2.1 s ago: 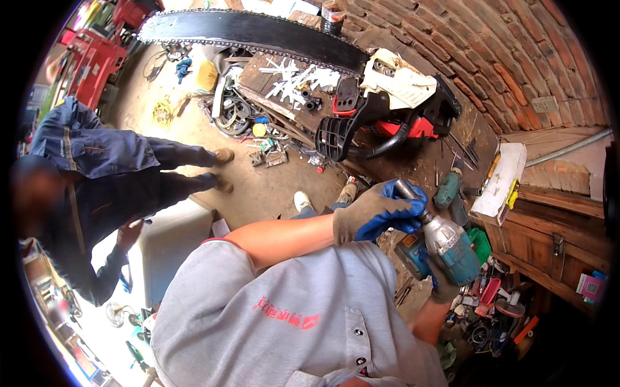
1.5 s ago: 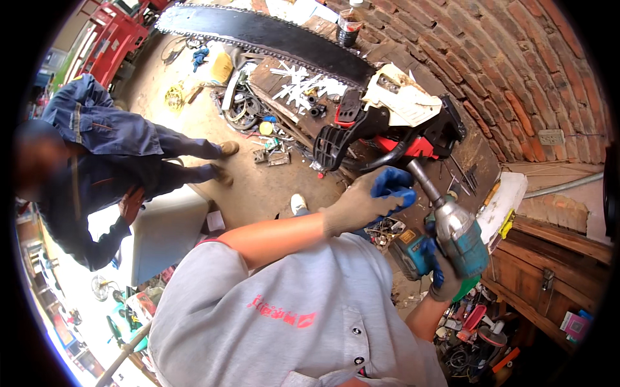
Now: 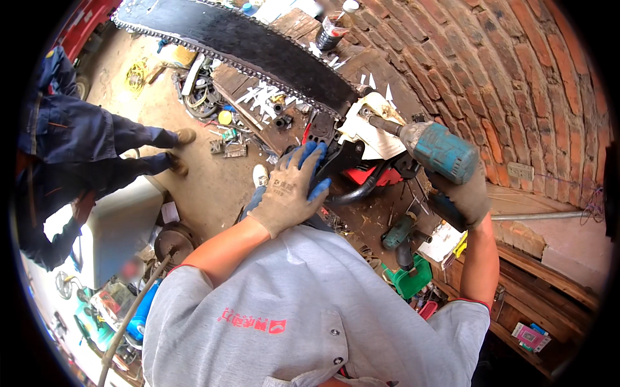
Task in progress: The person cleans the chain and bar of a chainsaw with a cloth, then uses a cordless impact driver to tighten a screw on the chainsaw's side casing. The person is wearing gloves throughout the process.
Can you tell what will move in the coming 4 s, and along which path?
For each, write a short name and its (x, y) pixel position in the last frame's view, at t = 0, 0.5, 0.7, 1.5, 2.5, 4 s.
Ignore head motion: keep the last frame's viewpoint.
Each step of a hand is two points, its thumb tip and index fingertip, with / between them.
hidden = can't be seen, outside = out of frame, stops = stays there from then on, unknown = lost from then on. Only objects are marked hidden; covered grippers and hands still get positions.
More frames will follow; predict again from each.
teal cordless impact wrench: (438, 153) (439, 149) (457, 159) (425, 350) (455, 276) (458, 254)
screwdriver: hidden hidden hidden (423, 188) (396, 64) hidden
left hand: (325, 185)/(319, 147) (325, 184)/(317, 146) (322, 185)/(318, 147) (418, 184)/(422, 181) (393, 47)/(404, 65) (434, 169)/(413, 171)
right hand: (430, 173)/(431, 149) (431, 172)/(437, 142) (444, 184)/(451, 158) (419, 342)/(426, 335) (442, 277)/(449, 261) (445, 252)/(450, 237)

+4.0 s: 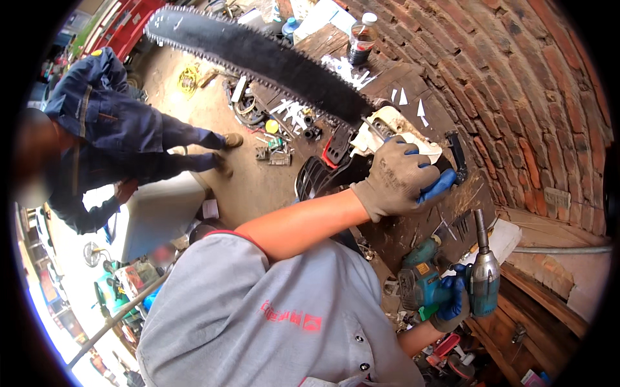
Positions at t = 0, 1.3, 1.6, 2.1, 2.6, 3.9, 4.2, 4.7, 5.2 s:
teal cordless impact wrench: (475, 285) (457, 167) (416, 155) (433, 160) (445, 154) (443, 150) (444, 151) (447, 148) (454, 154)
screwdriver: hidden (393, 156) (388, 152) (379, 146) (377, 142) (376, 138) stops
left hand: (444, 186)/(422, 187) (430, 212)/(425, 200) (401, 207)/(408, 187) (422, 209)/(412, 199) (435, 197)/(418, 197) (435, 196)/(419, 197) (434, 195)/(418, 196) (433, 196)/(419, 195) (438, 220)/(435, 203)
right hand: (460, 282)/(469, 266) (441, 192)/(436, 166) (435, 174)/(437, 145) (435, 181)/(439, 153) (441, 174)/(432, 147) (441, 174)/(420, 153) (440, 175)/(423, 153) (444, 169)/(432, 143) (449, 175)/(442, 146)

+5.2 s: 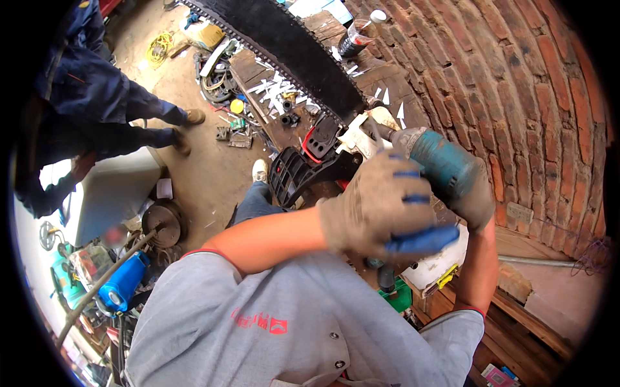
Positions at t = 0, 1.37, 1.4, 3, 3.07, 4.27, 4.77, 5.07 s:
teal cordless impact wrench: (441, 163) (447, 164) (447, 164) (446, 161) (445, 160) (435, 153) (437, 153) (433, 150)
screwdriver: (377, 138) (296, 190) (296, 191) (311, 161) (313, 159) (292, 189) (292, 189) (277, 163)
left hand: (434, 228)/(435, 212) (369, 225)/(364, 185) (367, 227)/(363, 188) (391, 176)/(386, 126) (393, 176)/(388, 125) (338, 217)/(356, 190) (339, 217)/(356, 192) (359, 186)/(364, 146)
right hand: (432, 181)/(431, 153) (439, 184)/(437, 158) (439, 184)/(436, 162) (437, 187)/(432, 161) (436, 185)/(430, 160) (430, 175)/(414, 150) (428, 179)/(425, 148) (428, 174)/(428, 140)

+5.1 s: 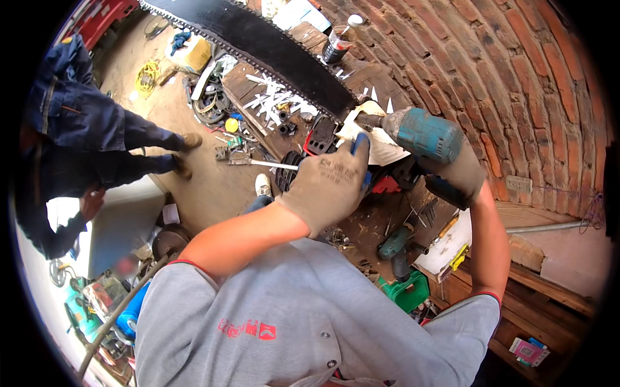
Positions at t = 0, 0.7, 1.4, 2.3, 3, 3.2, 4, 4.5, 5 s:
teal cordless impact wrench: (424, 135) (424, 135) (492, 206) (471, 213) (464, 191) (468, 203) (476, 218) stops
screwdriver: (284, 166) (305, 150) (417, 202) (405, 194) hidden hidden hidden hidden hidden
red, black and white chainsaw: (356, 137) (356, 137) (356, 137) (356, 137) (356, 137) (356, 137) (353, 143) (359, 147) (363, 149)
left hand: (362, 178)/(361, 141) (378, 148)/(372, 112) (424, 258)/(445, 241) (432, 188)/(429, 176) (426, 212)/(424, 202) (424, 226)/(425, 210) (280, 81)/(282, 88) (219, 46)/(223, 52) (210, 35)/(215, 47)
right hand: (424, 158)/(419, 128) (422, 154)/(422, 128) (483, 199)/(488, 195) (464, 204)/(468, 204) (462, 207)/(466, 197) (462, 206)/(464, 199) (321, 191)/(331, 184) (322, 190)/(332, 186) (326, 191)/(336, 187)

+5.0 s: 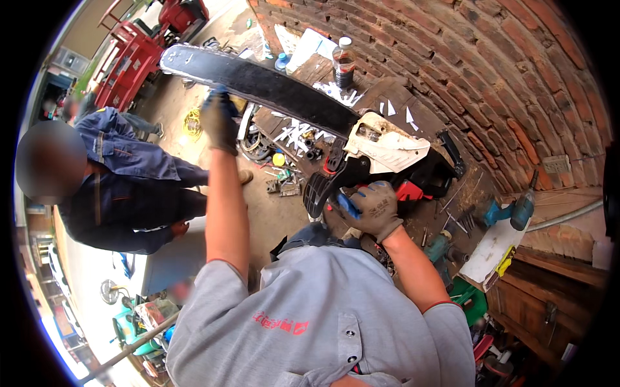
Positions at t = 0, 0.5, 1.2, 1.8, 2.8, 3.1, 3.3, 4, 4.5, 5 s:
left hand: (221, 88)/(228, 97) (272, 130)/(285, 132) (184, 83)/(194, 85) (294, 125)/(302, 126) (322, 141)/(324, 128) (290, 155)/(296, 156) (274, 209)/(275, 217) (271, 295)/(274, 297) (266, 299)/(269, 300) (248, 278)/(249, 270)
right hand: (344, 205)/(354, 200) (341, 203)/(353, 203) (342, 201)/(353, 202) (340, 205)/(351, 200) (352, 203)/(361, 202) (355, 203)/(363, 202) (352, 201)/(361, 199) (349, 196)/(360, 194) (371, 212)/(376, 197) (340, 270)/(354, 254)

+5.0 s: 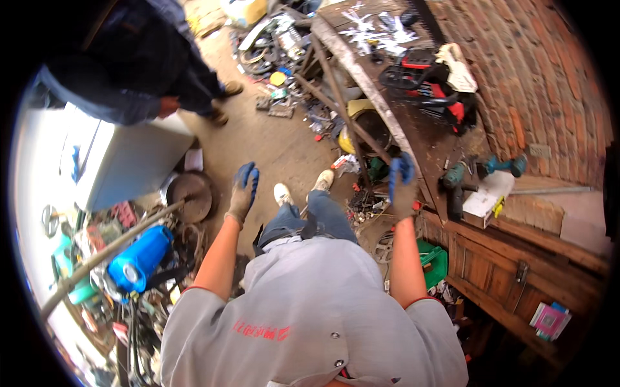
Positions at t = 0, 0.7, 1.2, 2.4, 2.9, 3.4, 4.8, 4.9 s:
left hand: (255, 173)/(254, 165) (356, 146)/(373, 138) (332, 139)/(347, 133) (334, 189)/(337, 175) (330, 192)/(342, 180) (280, 147)/(287, 148) (303, 142)/(308, 144) (327, 166)/(336, 168)
right hand: (394, 164)/(405, 153) (367, 130)/(364, 139) (342, 119)/(329, 130) (348, 116)/(351, 127) (354, 118)/(355, 131) (313, 138)/(295, 133) (335, 183)/(339, 165) (340, 187)/(347, 171)

